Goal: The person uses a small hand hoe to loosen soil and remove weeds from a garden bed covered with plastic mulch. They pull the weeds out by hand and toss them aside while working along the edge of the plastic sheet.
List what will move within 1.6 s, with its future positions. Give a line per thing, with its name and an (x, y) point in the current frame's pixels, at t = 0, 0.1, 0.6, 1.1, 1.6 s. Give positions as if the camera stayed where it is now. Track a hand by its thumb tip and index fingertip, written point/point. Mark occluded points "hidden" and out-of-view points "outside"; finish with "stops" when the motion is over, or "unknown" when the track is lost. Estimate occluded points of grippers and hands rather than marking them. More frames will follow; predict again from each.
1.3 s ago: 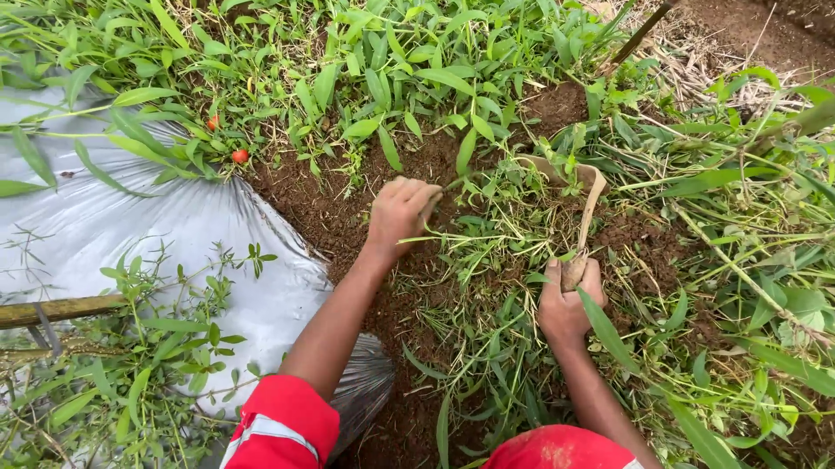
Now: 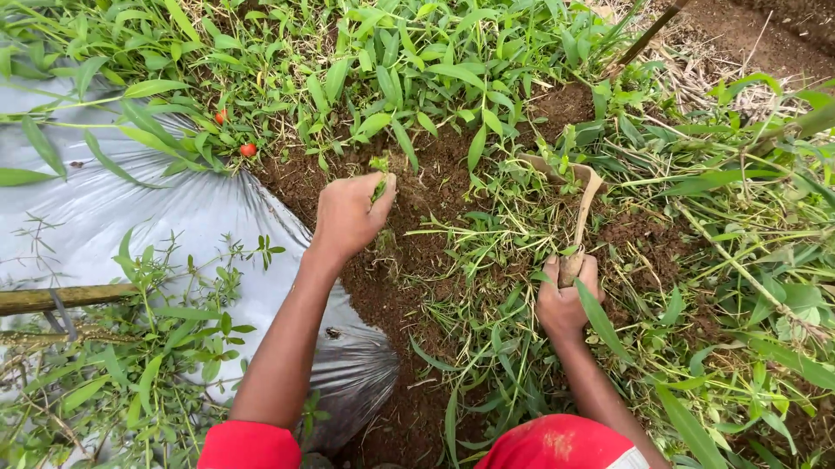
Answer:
weed clump with soil-covered roots: (381, 195) (371, 153) (379, 182) hidden hidden
left hand: (387, 184)/(372, 211) (341, 151)/(337, 189) (390, 199)/(385, 218) (369, 184)/(321, 171) (387, 184)/(383, 198)

